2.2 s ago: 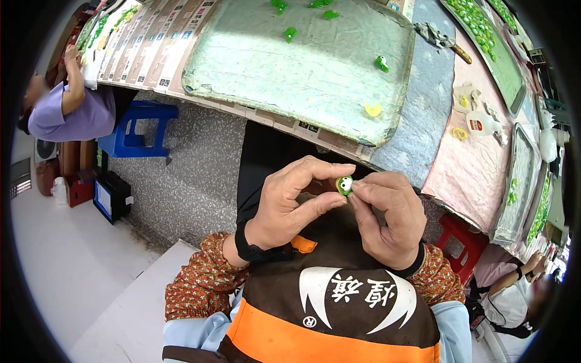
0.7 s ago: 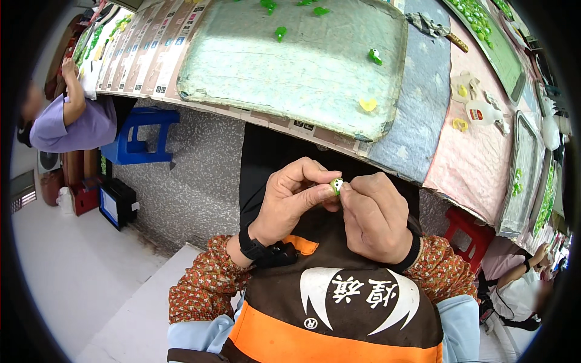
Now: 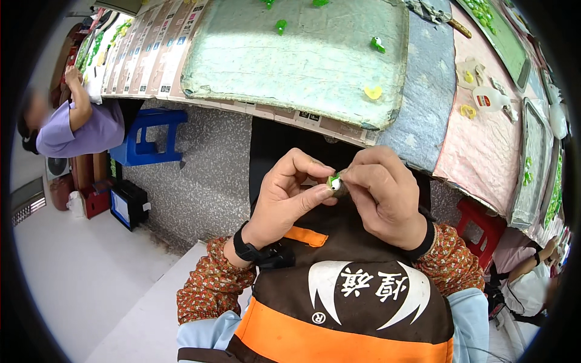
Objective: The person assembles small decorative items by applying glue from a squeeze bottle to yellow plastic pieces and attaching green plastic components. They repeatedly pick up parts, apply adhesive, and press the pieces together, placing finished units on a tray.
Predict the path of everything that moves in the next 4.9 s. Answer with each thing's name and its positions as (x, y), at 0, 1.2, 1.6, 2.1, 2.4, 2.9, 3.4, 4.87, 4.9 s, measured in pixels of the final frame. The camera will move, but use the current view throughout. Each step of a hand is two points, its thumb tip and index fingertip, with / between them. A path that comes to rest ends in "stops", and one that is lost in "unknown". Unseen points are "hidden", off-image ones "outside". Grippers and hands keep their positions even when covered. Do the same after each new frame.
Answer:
green and white figurine with yellow shell: (334, 182) (334, 176) (336, 180) (331, 188) (331, 193) (332, 202) stops
left hand: (327, 188)/(324, 171) (325, 184)/(327, 165) (325, 189)/(327, 164) (319, 191)/(324, 172) (319, 193)/(322, 175) (320, 198)/(322, 188) stops
right hand: (352, 181)/(350, 173) (347, 186)/(343, 171) (346, 189)/(344, 178) (343, 196)/(336, 187) (345, 201)/(339, 194) (347, 208)/(346, 206) (346, 211)/(350, 213) (345, 207)/(356, 210) (345, 207)/(356, 210)

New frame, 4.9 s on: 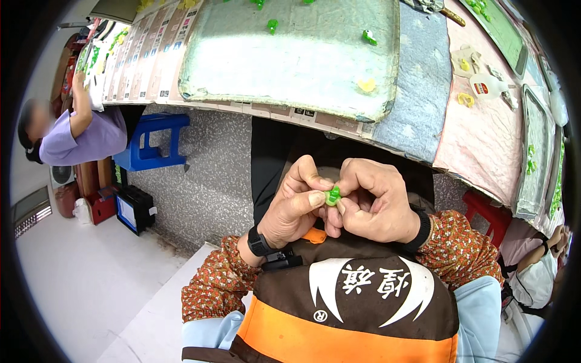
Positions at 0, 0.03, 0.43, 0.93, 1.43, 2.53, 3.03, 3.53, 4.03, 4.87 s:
left hand: (320, 191)/(318, 185) (320, 192)/(318, 185) (321, 190)/(318, 184) (322, 190)/(318, 183) (321, 190)/(317, 183) (323, 188)/(323, 181) (324, 189)/(323, 182) (324, 190)/(323, 182) (319, 184)/(324, 174) (326, 169)/(340, 165)
right hand: (344, 201)/(354, 203) (344, 201)/(354, 203) (344, 201)/(354, 203) (345, 200)/(355, 202) (344, 199)/(354, 202) (347, 198)/(361, 202) (346, 199)/(359, 204) (348, 198)/(359, 203) (346, 194)/(352, 194) (333, 203)/(335, 193)

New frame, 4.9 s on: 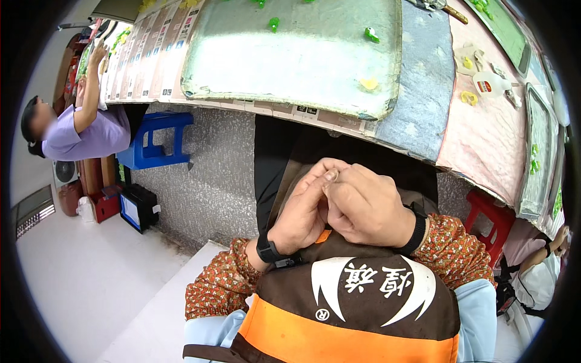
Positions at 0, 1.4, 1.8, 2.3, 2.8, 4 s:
green and white figurine with yellow shell: hidden hidden (302, 207) (314, 196) (317, 198) (323, 181)
left hand: (329, 168)/(343, 164) (283, 156)/(298, 145) (288, 179)/(301, 168) (303, 180)/(317, 176) (313, 181)/(322, 169) (311, 172)/(326, 162)
right hand: (335, 202)/(337, 193) (306, 230)/(298, 224) (317, 208)/(315, 193) (333, 198)/(327, 183) (332, 199)/(327, 183) (338, 173)/(341, 165)

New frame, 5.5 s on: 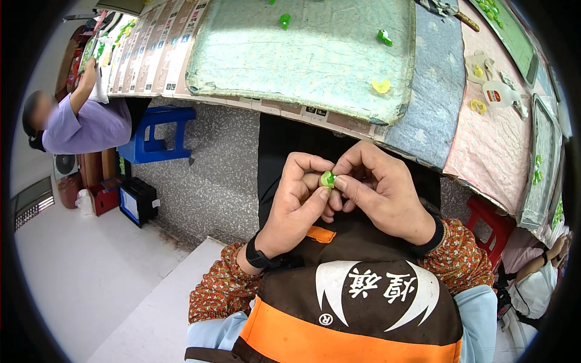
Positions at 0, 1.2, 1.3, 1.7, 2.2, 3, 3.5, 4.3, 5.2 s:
green and white figurine with yellow shell: (328, 180) (327, 184) (328, 184) (326, 184) (327, 185) (540, 185) hidden hidden hidden
white glue squeeze bottle: (498, 94) (498, 94) (498, 94) (498, 94) (498, 94) (498, 94) (501, 94) (521, 147) (514, 157)
left hand: (327, 187)/(325, 164) (324, 192)/(325, 170) (324, 191)/(324, 169) (317, 183)/(329, 167) (316, 184)/(327, 168) (322, 164)/(311, 182) (383, 148)/(388, 133) (465, 97)/(465, 89) (469, 65)/(465, 54)
right hand: (343, 179)/(343, 176) (344, 184)/(343, 182) (344, 184)/(343, 182) (343, 191)/(344, 184) (340, 198)/(348, 189) (545, 187)/(549, 187) (494, 102)/(502, 89) (525, 144)/(523, 131) (516, 150)/(513, 143)

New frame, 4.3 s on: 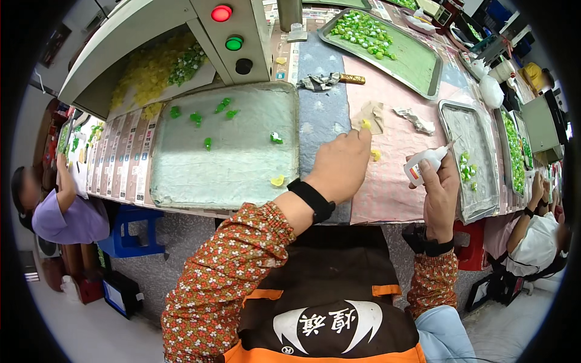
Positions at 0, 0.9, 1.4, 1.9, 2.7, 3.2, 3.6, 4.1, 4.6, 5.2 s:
white glue squeeze bottle: (423, 166) (419, 179) (419, 180) (419, 179) (424, 177) (434, 186) (432, 186) (433, 191) stops
beige rag: (369, 118) (372, 122) (367, 115) (351, 128) stops
left hand: (359, 152)/(357, 146) (361, 121)/(357, 112) (364, 111)/(364, 107) (375, 158)/(373, 145) (192, 72)/(196, 75) (207, 39)/(205, 34) (242, 65)/(240, 44) (218, 76)/(209, 53) (228, 53)/(232, 35) (203, 47)/(200, 39)
right hand: (427, 160)/(425, 150) (421, 170)/(418, 166) (413, 172)/(413, 166) (413, 171)/(415, 164) (424, 169)/(422, 163) (433, 187)/(431, 172) (433, 182)/(434, 170) (429, 186)/(443, 169) (428, 183)/(442, 162) (429, 188)/(433, 170)

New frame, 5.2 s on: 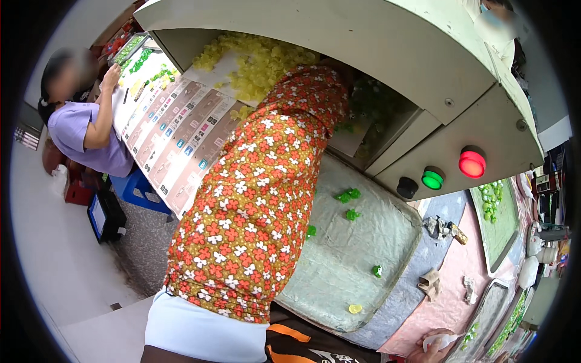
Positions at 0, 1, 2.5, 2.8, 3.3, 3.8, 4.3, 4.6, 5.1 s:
white glue squeeze bottle: (438, 343) (437, 340) (353, 341) (342, 350) (338, 346) (336, 348) (354, 355) outside outside
yellow plastic shell piece: hidden hidden (329, 345) (321, 353) (319, 346) (314, 351) (310, 337) stops
left hand: (342, 68)/(341, 54) (317, 56)/(316, 47) (318, 343)/(328, 333) (319, 350)/(323, 341) (314, 345)/(321, 336) (308, 347)/(317, 340) (300, 337)/(311, 325) (298, 335)/(310, 323) (299, 339)/(311, 328)
right hand: (437, 339)/(450, 326) (439, 339)/(452, 327) (339, 344)/(350, 334) (331, 353)/(343, 341) (330, 348)/(342, 336) (328, 350)/(339, 339) (340, 362)/(354, 344) outside outside

